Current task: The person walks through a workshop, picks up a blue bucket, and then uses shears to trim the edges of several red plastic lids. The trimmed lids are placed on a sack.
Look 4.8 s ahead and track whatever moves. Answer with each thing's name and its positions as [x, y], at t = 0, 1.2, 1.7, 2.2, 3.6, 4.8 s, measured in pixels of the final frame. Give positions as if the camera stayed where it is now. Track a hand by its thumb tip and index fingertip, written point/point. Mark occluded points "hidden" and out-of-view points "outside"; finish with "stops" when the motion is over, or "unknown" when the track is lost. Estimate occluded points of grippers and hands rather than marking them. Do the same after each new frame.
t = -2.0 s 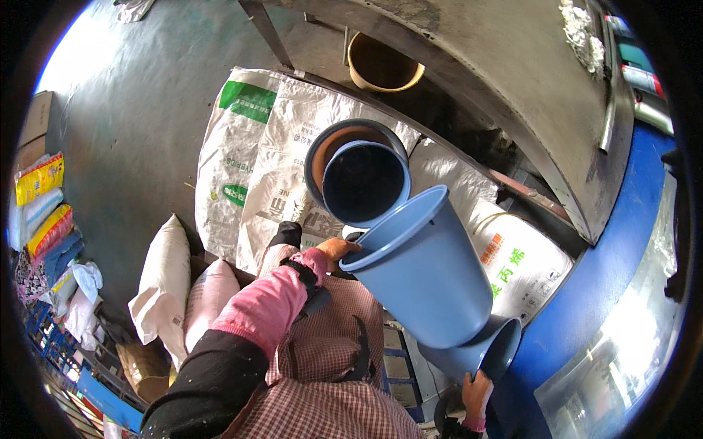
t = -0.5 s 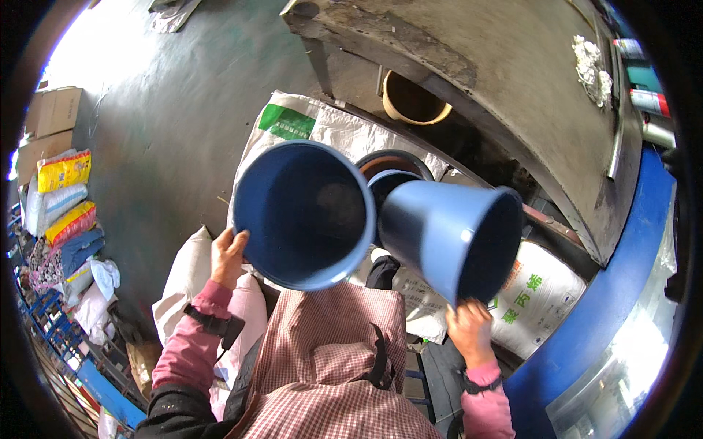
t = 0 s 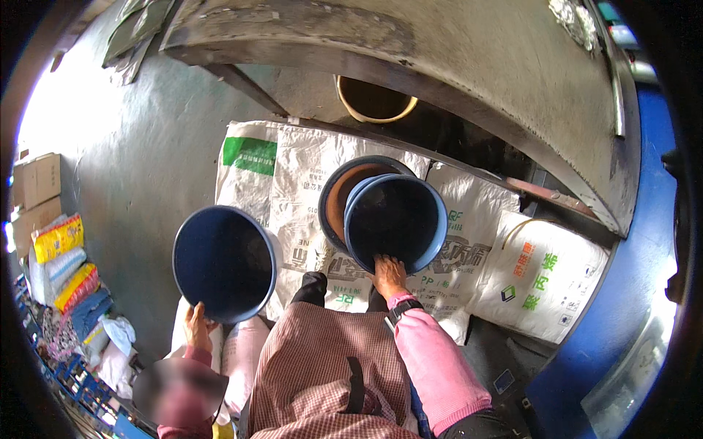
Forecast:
blue plastic bucket: [225, 263] [292, 232] [295, 233] [314, 229] [133, 279] [119, 253]
blue plastic bucket: [397, 224] [569, 233] [567, 223] [567, 226] [567, 226] hidden
blue plastic bucket: [356, 198] [547, 220] [543, 210] [547, 216] [547, 216] hidden
left hand: [201, 302]/[203, 303] [243, 259]/[244, 267] [249, 263]/[251, 268] [273, 280]/[274, 274] [156, 328]/[158, 330] [120, 270]/[125, 271]
right hand: [370, 275]/[377, 259] [570, 258]/[578, 265] [568, 236]/[578, 243] [505, 282]/[509, 272] [449, 325]/[453, 303] [165, 32]/[173, 15]

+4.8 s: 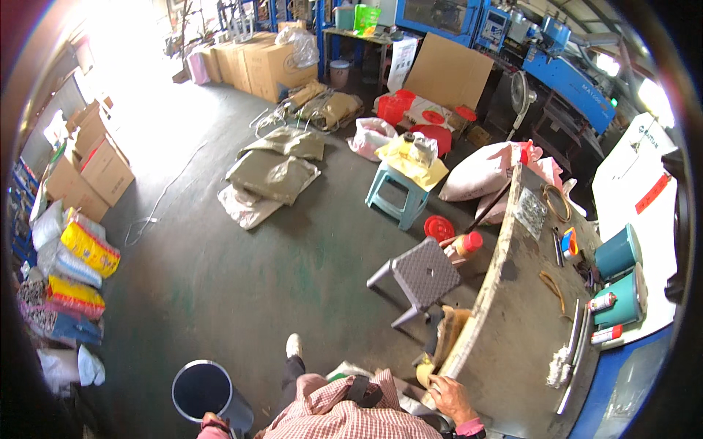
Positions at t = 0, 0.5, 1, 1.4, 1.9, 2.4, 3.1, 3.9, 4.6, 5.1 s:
blue plastic bucket: [209, 395] [218, 290] [223, 245] [242, 196] [283, 150] [320, 148] [314, 148] [316, 126] [335, 100] [383, 98]
teal plastic stool: [398, 193] [398, 193] [398, 193] [398, 193] [398, 193] [392, 199] [402, 196] [412, 193] stops
yellow sheet: [412, 162] [412, 162] [412, 162] [412, 162] [412, 162] [409, 165] [405, 179] [412, 183] stops
metal pot in clear plastic bag: [424, 148] [424, 148] [424, 148] [424, 148] [424, 148] [424, 149] [419, 163] stops
left hand: [206, 409]/[208, 411] [213, 314]/[213, 316] [220, 257]/[221, 260] [236, 204]/[236, 206] [266, 152]/[266, 155] [302, 146]/[302, 148] [298, 146]/[296, 148] [299, 130]/[297, 132] [322, 104]/[320, 105] [368, 92]/[367, 93]
right hand: [428, 389]/[429, 376] [383, 324]/[387, 317] [395, 240]/[397, 238] [399, 195]/[401, 203] [407, 186]/[402, 200] [407, 190]/[402, 196] [404, 210]/[400, 213] [382, 228]/[380, 235] [375, 143]/[381, 147] [402, 127]/[408, 131]

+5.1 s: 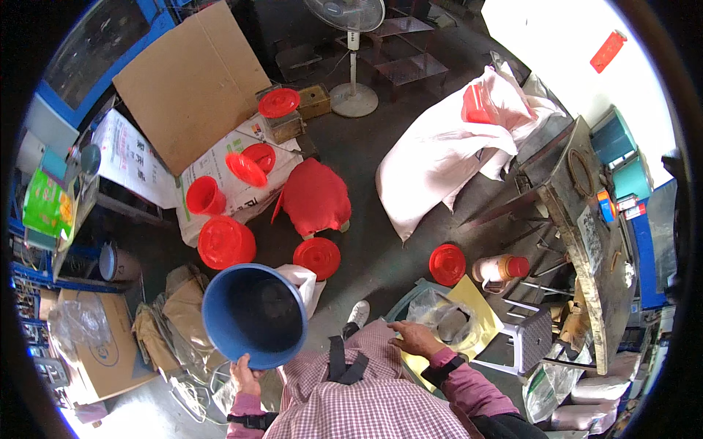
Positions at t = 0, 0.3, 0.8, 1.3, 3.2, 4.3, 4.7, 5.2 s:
blue plastic bucket: [255, 315] [319, 270] [358, 241] [372, 242] [359, 135] [353, 109] stops
red plastic lid: [447, 264] [447, 264] [447, 264] [447, 264] [396, 170] [298, 251] [311, 267] [303, 275]
low stool with red cloth cover: [316, 199] [316, 199] [316, 199] [316, 199] [316, 199] [312, 194] [318, 191] [321, 163]
left hand: [247, 355]/[245, 352] [286, 293]/[283, 292] [329, 242]/[325, 237] [346, 237]/[343, 234] [354, 141]/[353, 145] [315, 273]/[309, 276] [327, 283]/[325, 291] [324, 281]/[322, 284]
right hand: [393, 342]/[393, 325] [419, 304]/[423, 288] [454, 274]/[460, 270] [447, 274]/[453, 275] [416, 179]/[410, 180] [307, 217]/[295, 213] [306, 219]/[305, 215] [315, 189]/[309, 182]

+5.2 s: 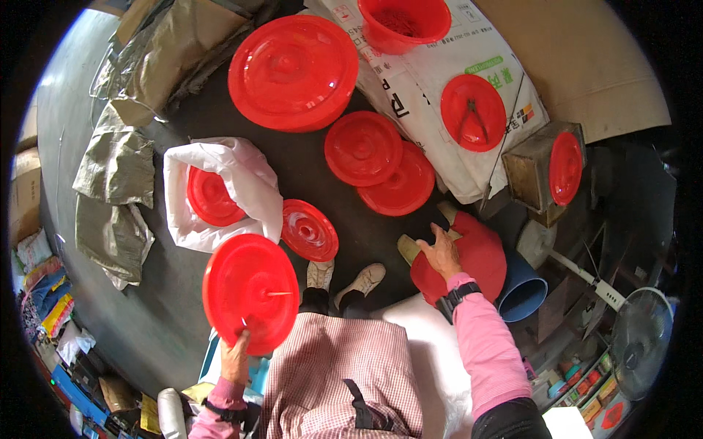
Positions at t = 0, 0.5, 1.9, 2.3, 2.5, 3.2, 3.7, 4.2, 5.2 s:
red plastic lid: [250, 293] [336, 254] [461, 60] [471, 59] [470, 46] [398, 34] [359, 92] [325, 81] [440, 60]
red plastic lid: [308, 229] [306, 223] [509, 81] [516, 67] [520, 59] [534, 26] stops
red plastic lid: [362, 148] [362, 148] hidden hidden hidden [504, 96] stops
red plastic lid: [400, 181] [391, 193] [502, 63] stops
low stool with red cloth cover: [464, 261] [433, 265] [478, 250] [469, 262] [470, 254] hidden hidden hidden hidden
metal cutting pliers: [472, 115] [472, 115] [472, 115] [472, 115] [472, 115] [472, 115] [469, 113] [491, 130] [486, 55]
left hand: [250, 333]/[247, 321] [319, 249]/[320, 245] [449, 73]/[447, 77] [455, 71]/[459, 74] [460, 61]/[464, 65] [370, 82]/[369, 66] [347, 141]/[322, 119] [313, 133]/[298, 114] [420, 91]/[410, 69]
right hand: [422, 240]/[435, 222] [389, 158]/[403, 141] [479, 232]/[484, 220] [429, 260]/[432, 256] [420, 255]/[424, 255] [470, 141]/[478, 130] [455, 132]/[466, 118] [490, 142]/[490, 131] [493, 80]/[478, 54]

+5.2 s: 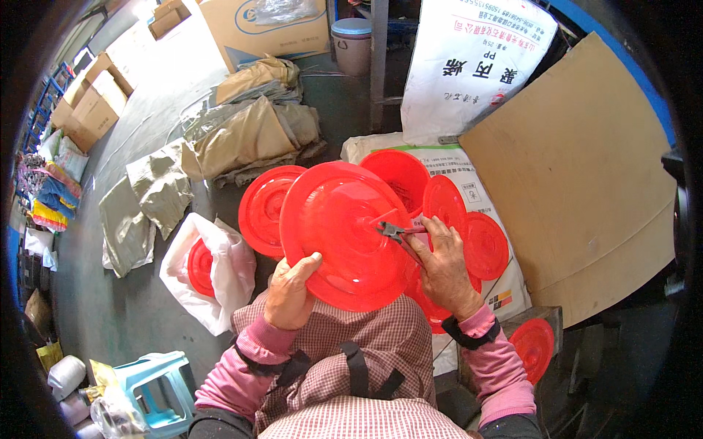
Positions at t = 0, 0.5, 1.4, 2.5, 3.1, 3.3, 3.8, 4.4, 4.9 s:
red plastic lid: [348, 235] [353, 242] [354, 246] [385, 175] [325, 164] [319, 188] [278, 206] stops
red plastic lid: [444, 204] [444, 204] [444, 204] [444, 204] [444, 204] [444, 204] [472, 202] [428, 186] [363, 196]
metal cutting pliers: [402, 235] [400, 235] [401, 231] [394, 229] [423, 193] [444, 210] [512, 210] [510, 211] [445, 210]
left hand: [316, 255]/[323, 238] [315, 246]/[326, 231] [310, 246]/[321, 228] [380, 221]/[387, 193] [311, 189]/[311, 177] [280, 206]/[282, 192] [247, 225]/[248, 220] [304, 215]/[292, 197] [332, 215]/[345, 199]
right hand: [427, 260]/[409, 234] [427, 254]/[408, 236] [431, 245]/[409, 226] [395, 209]/[387, 221] [407, 219]/[408, 216] [426, 240]/[442, 222] [499, 224]/[509, 220] [493, 238]/[493, 219] [445, 235]/[443, 221]

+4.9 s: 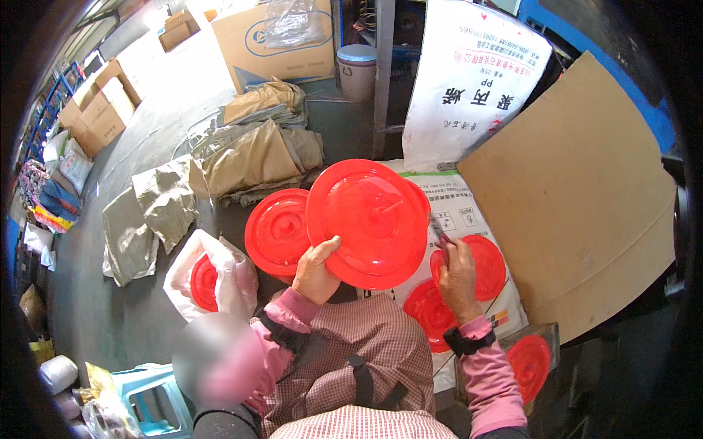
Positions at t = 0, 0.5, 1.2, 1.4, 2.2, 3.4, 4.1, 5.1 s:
red plastic lid: [367, 224] [373, 236] [374, 195] [383, 198] [286, 227] stops
red plastic lid: [439, 269] [439, 269] [439, 269] [439, 269] [439, 269] [420, 247] [377, 241] [379, 243]
metal cutting pliers: [442, 235] [410, 225] [392, 232] [389, 247] hidden hidden [419, 233] [419, 236]
left hand: [336, 239]/[348, 224] [333, 240]/[345, 226] [379, 244]/[376, 216] [375, 243]/[384, 213] [258, 244]/[249, 237] [381, 256]/[399, 248] [334, 248]/[349, 237] [332, 240]/[347, 231]
right hand: [441, 259]/[440, 245] [442, 239]/[421, 222] [386, 243]/[386, 251] [390, 227]/[384, 240] [456, 312]/[451, 315] [471, 266]/[462, 260] [451, 251]/[431, 233] [454, 241]/[427, 231]

